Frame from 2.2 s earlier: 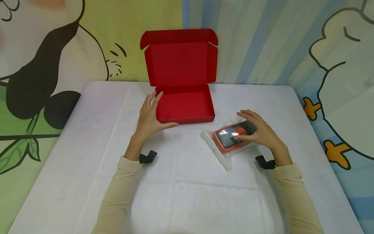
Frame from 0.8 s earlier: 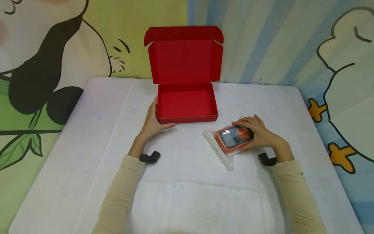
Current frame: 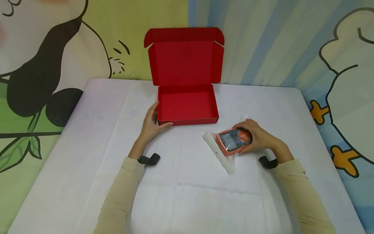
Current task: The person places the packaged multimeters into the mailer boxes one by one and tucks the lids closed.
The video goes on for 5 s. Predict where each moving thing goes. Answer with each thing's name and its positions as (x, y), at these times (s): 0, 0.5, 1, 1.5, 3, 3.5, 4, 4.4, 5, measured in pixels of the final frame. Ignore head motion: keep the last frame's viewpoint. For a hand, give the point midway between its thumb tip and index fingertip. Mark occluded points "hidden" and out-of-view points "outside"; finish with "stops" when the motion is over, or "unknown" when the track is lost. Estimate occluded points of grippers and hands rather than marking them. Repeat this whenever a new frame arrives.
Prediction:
orange multimeter in clear plastic bag: (234, 140) (232, 139) (235, 137) (241, 126) (225, 105) (217, 102) (208, 97) (203, 96) (195, 95)
right hand: (236, 141) (233, 141) (235, 140) (243, 130) (227, 107) (219, 104) (212, 99) (206, 97) (197, 96)

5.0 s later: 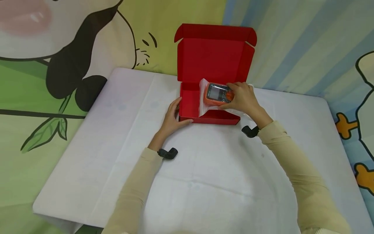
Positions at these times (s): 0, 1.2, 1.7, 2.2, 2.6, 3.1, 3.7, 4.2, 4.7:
orange multimeter in clear plastic bag: (220, 95) (207, 96) (204, 99) (206, 101) (206, 102) (207, 102) (211, 103) stops
right hand: (222, 97) (207, 97) (203, 100) (205, 102) (205, 101) (206, 101) (218, 98) (231, 89) (248, 65)

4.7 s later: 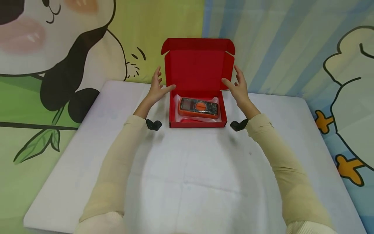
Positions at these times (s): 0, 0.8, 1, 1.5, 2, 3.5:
left hand: (166, 75) (170, 71) (171, 72) (172, 71) (170, 73) (160, 69)
right hand: (228, 71) (229, 66) (229, 67) (229, 69) (230, 69) (238, 65)

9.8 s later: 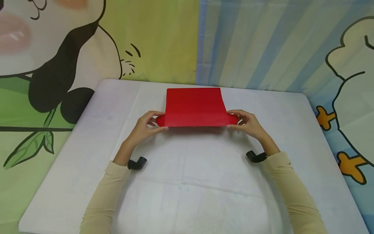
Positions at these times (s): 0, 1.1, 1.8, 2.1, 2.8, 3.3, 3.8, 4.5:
right hand: (228, 119) (225, 125) stops

